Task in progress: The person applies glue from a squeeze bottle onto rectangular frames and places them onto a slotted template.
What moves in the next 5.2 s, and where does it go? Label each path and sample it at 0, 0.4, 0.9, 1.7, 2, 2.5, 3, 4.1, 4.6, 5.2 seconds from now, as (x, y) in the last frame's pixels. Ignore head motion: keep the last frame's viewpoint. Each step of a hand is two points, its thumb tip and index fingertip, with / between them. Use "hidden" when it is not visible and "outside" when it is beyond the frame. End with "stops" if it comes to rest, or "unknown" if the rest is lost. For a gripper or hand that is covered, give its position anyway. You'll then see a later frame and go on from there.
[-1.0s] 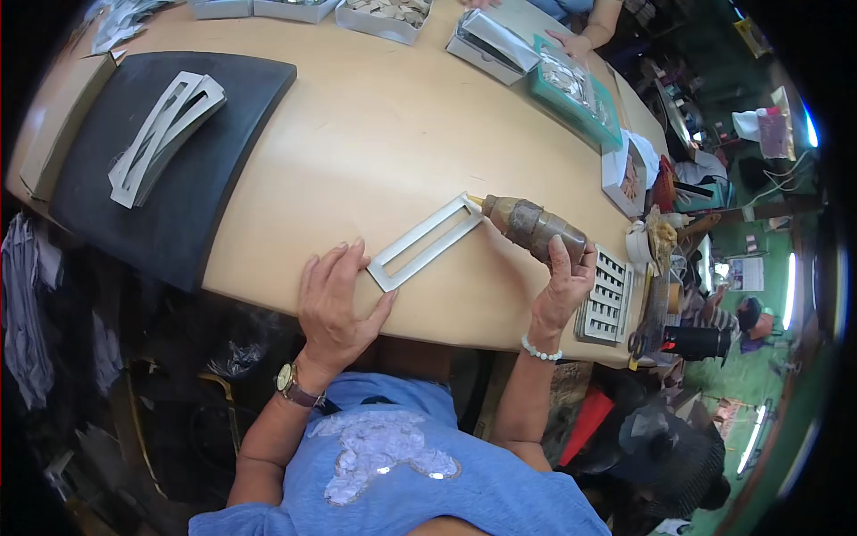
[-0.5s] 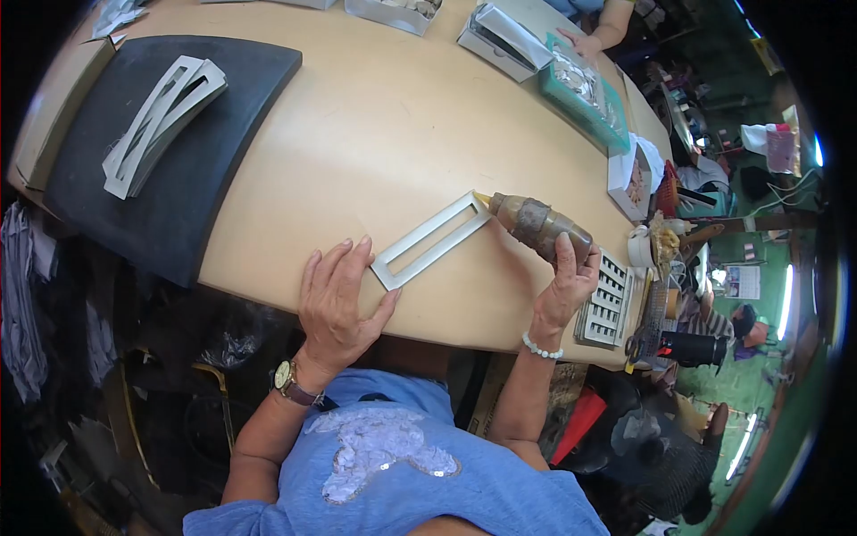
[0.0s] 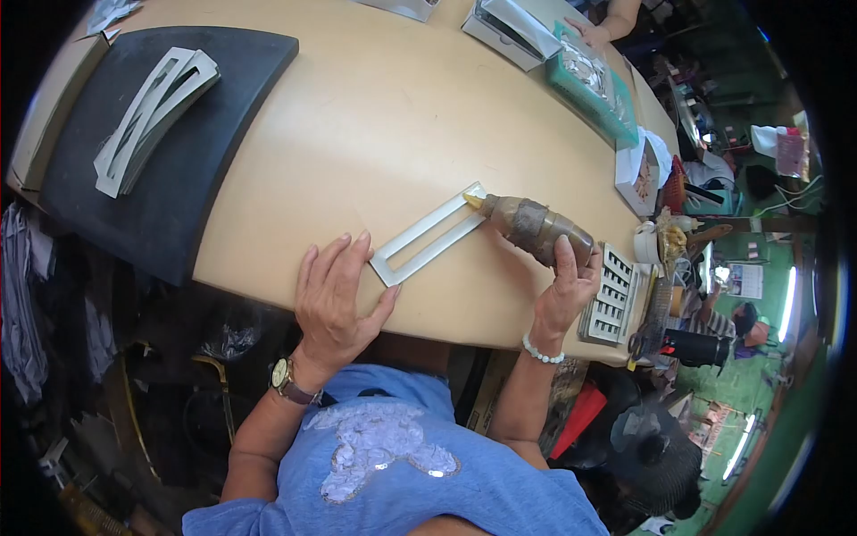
brown glue squeeze bottle with yellow nozzle: (538, 229) (493, 263) (497, 289) (533, 260) (484, 293) (563, 208) (558, 199) stops
pale rectangular slotted frame: (430, 234) (430, 234) (430, 234) (430, 234) (430, 234) (430, 234) (434, 231) (630, 304) (625, 308) (621, 302)
left hand: (385, 286)/(363, 234) (383, 286)/(360, 233) (385, 289)/(352, 229) (385, 286)/(356, 227) (367, 276)/(354, 228) (372, 275)/(355, 229) (377, 279)/(359, 230) (378, 278)/(372, 231) (375, 277)/(377, 233) (378, 277)/(380, 236)
right hand: (559, 237)/(575, 232) (513, 272)/(539, 257) (543, 294)/(539, 267) (563, 267)/(573, 256) (515, 299)/(533, 278) (581, 237)/(573, 233) (501, 210)/(497, 195) (624, 343)/(630, 337) (617, 342)/(621, 335) (620, 360)/(621, 355)

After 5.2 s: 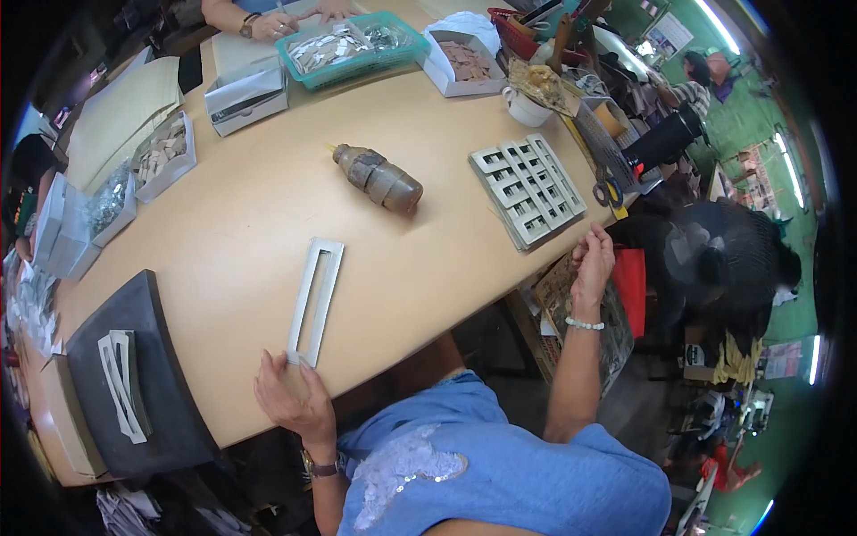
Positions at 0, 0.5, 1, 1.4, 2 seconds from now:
brown glue squeeze bottle with yellow nozzle: (379, 180) (379, 180) (371, 173) (371, 188) (392, 220)
right hand: (588, 230)/(589, 222) (564, 234)/(573, 213) (367, 199)/(404, 161) (372, 210)/(396, 173) (405, 215)/(424, 195)

